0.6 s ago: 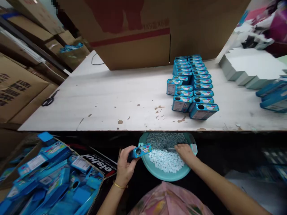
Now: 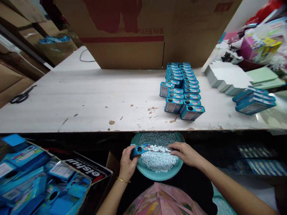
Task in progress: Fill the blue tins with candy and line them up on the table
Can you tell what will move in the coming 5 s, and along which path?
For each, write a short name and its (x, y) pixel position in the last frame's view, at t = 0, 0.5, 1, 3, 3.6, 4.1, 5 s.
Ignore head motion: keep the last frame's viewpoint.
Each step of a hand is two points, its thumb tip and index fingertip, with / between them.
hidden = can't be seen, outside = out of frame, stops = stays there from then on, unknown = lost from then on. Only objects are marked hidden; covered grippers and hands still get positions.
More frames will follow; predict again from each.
metal scoop: (162, 149) (159, 151) (184, 143) (170, 153) (169, 153) (169, 153) (153, 149)
blue candy tin: (140, 150) (150, 150) (162, 125) hidden hidden hidden hidden
blue candy tin: hidden hidden hidden hidden hidden outside (129, 181)
left hand: (138, 155)/(136, 147) (147, 154)/(147, 147) (160, 129)/(155, 121) (67, 212)/(66, 200) outside/(67, 205) outside/(19, 210) (122, 184)/(126, 170)
right hand: (171, 151)/(166, 149) (169, 153)/(166, 152) (196, 149)/(190, 143) (176, 154)/(174, 154) unknown

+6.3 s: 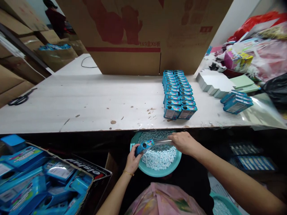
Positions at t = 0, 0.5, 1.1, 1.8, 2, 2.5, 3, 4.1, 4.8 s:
metal scoop: (163, 142) (153, 147) (156, 146) (163, 149) (153, 148) (157, 142) (153, 147) stops
blue candy tin: (145, 148) (132, 149) (143, 151) (138, 146) (136, 146) (140, 146) (144, 150) (131, 148) (144, 149)
left hand: (142, 153)/(140, 145) (130, 153)/(125, 148) (144, 154)/(143, 147) (137, 152)/(132, 146) (135, 151)/(129, 146) (139, 152)/(136, 146) (143, 155)/(144, 146) (131, 153)/(125, 148) (142, 155)/(141, 147)
right hand: (173, 142)/(171, 142) (153, 150)/(151, 147) (165, 148)/(163, 146) (166, 150)/(164, 148) (154, 152)/(153, 151) (165, 147)/(161, 143) (162, 147)/(163, 147) (160, 150)/(156, 146) (160, 149)/(160, 149)

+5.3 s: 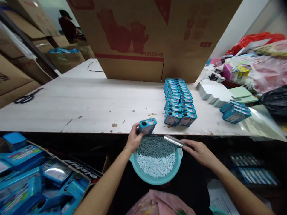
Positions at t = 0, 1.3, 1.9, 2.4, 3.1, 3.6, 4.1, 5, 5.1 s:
metal scoop: (174, 141) (139, 153) (164, 145) (162, 149) (154, 155) (158, 147) (154, 153) (153, 150) (154, 150)
blue candy tin: (148, 127) (150, 117) stops
blue candy tin: hidden (106, 171) (140, 166) (130, 167) (133, 165) (141, 153) (148, 154) (129, 156) (130, 155)
left hand: (144, 132)/(141, 124) (86, 180)/(99, 169) (139, 164)/(137, 158) (128, 162)/(127, 160) (129, 162)/(129, 159) (143, 156)/(141, 149) (148, 158)/(148, 150) (131, 158)/(127, 152) (133, 158)/(129, 151)
right hand: (183, 147)/(178, 142) (144, 166)/(142, 161) (169, 151)/(167, 152) (163, 149)/(160, 150) (156, 157)/(153, 159) (167, 148)/(166, 152) (163, 150)/(161, 151) (161, 152)/(156, 152) (162, 151)/(157, 151)

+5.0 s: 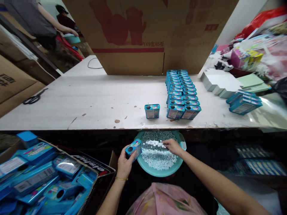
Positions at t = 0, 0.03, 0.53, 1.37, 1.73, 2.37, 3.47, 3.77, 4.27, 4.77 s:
metal scoop: (157, 144) (158, 143) (158, 146) (151, 149) (160, 142) (157, 146) (158, 145) (155, 148) (139, 149) (152, 119)
blue candy tin: (134, 149) (135, 149) (152, 147) (134, 149) (143, 147) (151, 147) (148, 148) (151, 149) (141, 154) (156, 118)
left hand: (135, 152)/(131, 146) (137, 151)/(133, 145) (152, 152)/(151, 144) (135, 151)/(131, 146) (145, 150)/(142, 144) (151, 151)/(149, 144) (148, 151)/(147, 144) (151, 153)/(149, 145) (134, 158)/(130, 146) (54, 203)/(66, 186)
right hand: (165, 146)/(160, 145) (166, 145)/(161, 145) (168, 144)/(166, 146) (160, 150)/(155, 150) (170, 143)/(165, 145) (168, 144)/(166, 146) (171, 143)/(167, 146) (165, 147)/(164, 149) (151, 148)/(144, 139) (160, 125)/(156, 116)

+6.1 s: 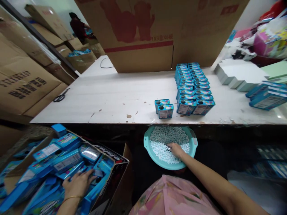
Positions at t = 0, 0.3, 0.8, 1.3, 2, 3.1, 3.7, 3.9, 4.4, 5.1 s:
metal scoop: (169, 148) (170, 149) (163, 143) (179, 139) (176, 140) hidden (166, 144) (167, 143) (170, 145) (177, 141)
blue candy tin: hidden hidden hidden (159, 142) (160, 143) (161, 148) (150, 145) (148, 144) (161, 145) (155, 144)
left hand: (94, 174)/(96, 170) (89, 183)/(98, 170) unknown
right hand: (173, 149)/(167, 147) (172, 148)/(167, 148) (172, 146)/(168, 146) (191, 140)/(187, 143) (188, 140)/(184, 142) (186, 136)/(183, 138) (173, 145)/(170, 146) (176, 145)/(173, 146) (183, 144)/(179, 147) (188, 143)/(184, 144)

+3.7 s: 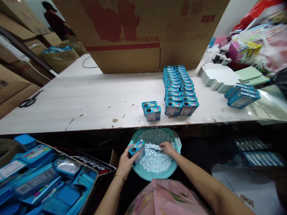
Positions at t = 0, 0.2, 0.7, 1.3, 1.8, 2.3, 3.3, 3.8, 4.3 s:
metal scoop: (155, 148) (156, 147) (157, 149) (165, 143) (153, 149) (154, 150) (154, 151) (154, 152) (151, 152)
blue candy tin: (137, 151) (135, 151) (149, 149) (143, 150) (134, 149) (146, 149) (136, 150) (143, 151) (147, 151)
left hand: (138, 152)/(135, 145) (136, 152)/(132, 145) (149, 154)/(149, 145) (145, 154)/(142, 146) (136, 152)/(132, 145) (146, 154)/(145, 145) (137, 153)/(133, 147) (143, 156)/(141, 146) (146, 157)/(145, 147)
right hand: (162, 148)/(159, 148) (164, 148)/(161, 148) (170, 147)/(166, 150) (175, 144)/(172, 146) (162, 152)/(158, 150) (167, 149)/(163, 151) unknown

